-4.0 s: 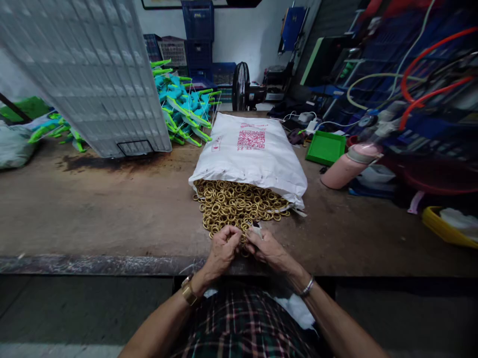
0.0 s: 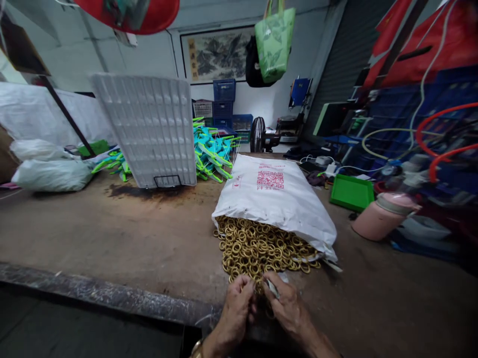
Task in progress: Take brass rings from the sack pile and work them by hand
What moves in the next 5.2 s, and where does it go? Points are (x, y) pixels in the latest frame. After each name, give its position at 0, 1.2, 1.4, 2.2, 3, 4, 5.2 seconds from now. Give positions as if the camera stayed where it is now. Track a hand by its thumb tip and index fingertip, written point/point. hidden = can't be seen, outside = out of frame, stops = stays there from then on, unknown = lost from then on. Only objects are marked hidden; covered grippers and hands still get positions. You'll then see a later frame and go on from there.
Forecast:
small cutters with pale handles: (272, 288) (285, 290) (286, 287) (272, 300) (276, 274) (280, 285) (278, 287)
handful of brass rings: (255, 289) (271, 300) (271, 299) (263, 298) (250, 316) (251, 300) (257, 308)
left hand: (255, 278)/(253, 291) (274, 297)/(271, 305) (272, 297)/(270, 305) (271, 296)/(268, 306) (258, 288)/(258, 298) (256, 278)/(259, 283) (265, 296)/(264, 306)
right hand: (264, 285)/(259, 284) (273, 285)/(277, 298) (275, 284)/(277, 297) (284, 315)/(269, 305) (274, 274)/(273, 276) (271, 281)/(269, 284) (267, 284)/(267, 293)

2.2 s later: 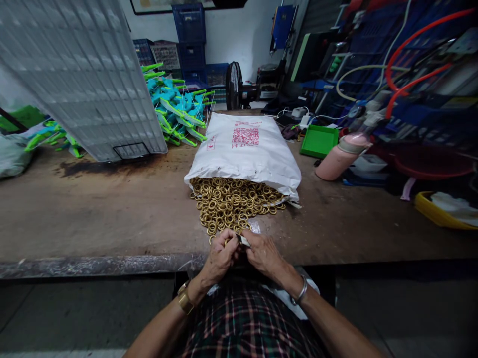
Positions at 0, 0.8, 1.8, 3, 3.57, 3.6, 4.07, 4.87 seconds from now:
small cutters with pale handles: (243, 240) (248, 219) (248, 227) (247, 229) (240, 240) (240, 240) (256, 225) (252, 228)
handful of brass rings: (234, 240) (222, 255) (224, 243) (229, 247) (228, 247) (228, 247) (229, 270) hidden
left hand: (239, 237)/(238, 244) (228, 233)/(230, 241) (228, 226)/(232, 229) (235, 237)/(235, 245) (233, 236)/(231, 246) (232, 236)/(231, 246) (236, 257)/(236, 268) (229, 270)/(227, 259)
right hand: (252, 248)/(241, 243) (246, 220)/(245, 222) (240, 226)/(239, 228) (237, 229)/(238, 235) (246, 246)/(237, 243) (246, 246)/(237, 243) (254, 226)/(251, 229) (252, 229)/(250, 231)

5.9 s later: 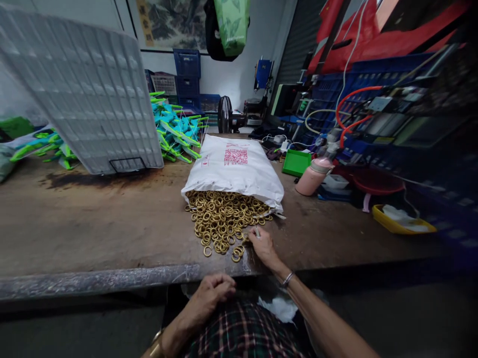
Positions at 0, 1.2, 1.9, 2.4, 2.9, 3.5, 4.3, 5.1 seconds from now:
small cutters with pale handles: (255, 233) (244, 233) (238, 239) (237, 239) (242, 229) (238, 237) (239, 233) (232, 241)
left hand: (233, 281)/(236, 286) (235, 236)/(236, 240) (235, 231)/(232, 236) (235, 232)/(232, 239) (228, 225)/(230, 234) (228, 232)/(226, 239) stops
right hand: (250, 233)/(250, 237) (236, 232)/(239, 240) (241, 243)/(236, 243) (244, 241)/(237, 239) (232, 228)/(232, 242) (233, 236)/(231, 241) (230, 232)/(234, 239) (237, 247)/(230, 247)

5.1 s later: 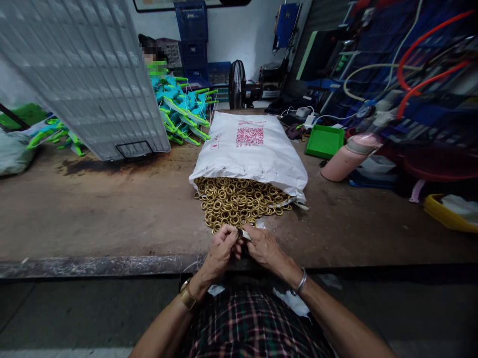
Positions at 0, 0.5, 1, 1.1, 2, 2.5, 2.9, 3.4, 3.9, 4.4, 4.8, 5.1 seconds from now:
small cutters with pale handles: (245, 234) (244, 236) (263, 237) (260, 240) (258, 239) (257, 235) (253, 236) (251, 241) (247, 244) (263, 238) (252, 236) (254, 235)
handful of brass rings: (238, 235) (236, 236) (225, 238) (225, 239) (240, 245) (244, 243) (242, 243) (241, 241) (239, 244) (226, 256) (226, 258) (237, 247)
left hand: (238, 230)/(238, 236) (239, 232)/(236, 241) (225, 228)/(225, 233) (225, 230)/(225, 233) (246, 240)/(244, 243) (245, 241)/(245, 249) (244, 242)/(243, 251) (240, 239)/(239, 247) (241, 240)/(238, 250) (232, 236)/(233, 244) (232, 239)/(234, 242) (240, 241)/(238, 249)
right hand: (250, 240)/(243, 239) (250, 241)/(242, 237) (258, 236)/(256, 237) (255, 242)/(253, 238) (257, 240)/(252, 241) (247, 234)/(251, 250) (245, 235)/(249, 245) (250, 243)/(247, 247) (254, 250)/(244, 245) (262, 240)/(262, 240) (253, 240)/(252, 239) (256, 238)/(253, 236)

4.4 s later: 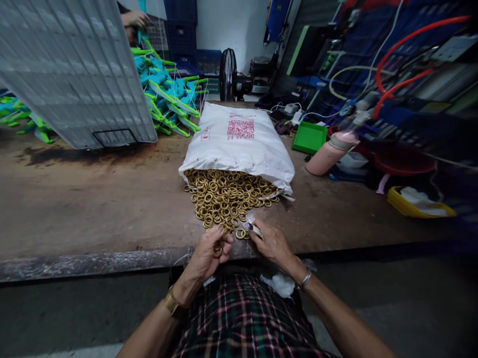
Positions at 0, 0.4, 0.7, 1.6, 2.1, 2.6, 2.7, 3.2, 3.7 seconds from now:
small cutters with pale handles: (253, 229) (243, 227) (245, 226) (247, 224) (247, 223) (248, 222) (248, 225) (238, 233) (259, 220)
handful of brass rings: (219, 247) (219, 248) (229, 238) (234, 231) (235, 231) (235, 231) (236, 231) (228, 235) (233, 230)
left hand: (225, 227)/(225, 235) (224, 230)/(227, 233) (232, 231)/(231, 240) (237, 230)/(234, 239) (235, 230)/(235, 237) (235, 230)/(234, 239) (235, 229)/(234, 239) (236, 228)/(232, 237) (232, 228)/(231, 238)
right hand: (253, 230)/(252, 230) (244, 231)/(243, 230) (247, 228)/(243, 227) (236, 225)/(237, 231) (237, 222)/(241, 233) (239, 222)/(240, 231) (241, 226)/(240, 232) (246, 238)/(237, 237) (257, 224)/(253, 226)

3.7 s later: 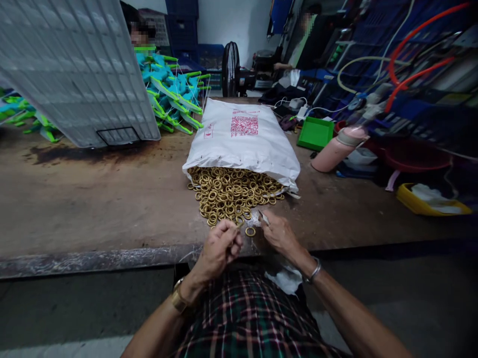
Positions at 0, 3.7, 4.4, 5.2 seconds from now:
small cutters with pale handles: (263, 219) (258, 218) (262, 231) (256, 223)
handful of brass rings: (238, 229) hidden (250, 229) (256, 235)
left hand: (236, 228)/(235, 237) (259, 232)/(254, 238) (251, 225)/(250, 236) (255, 230)/(256, 245)
right hand: (261, 222)/(257, 225) (249, 220)/(245, 228) (255, 228)/(252, 234) (257, 224)/(252, 225)

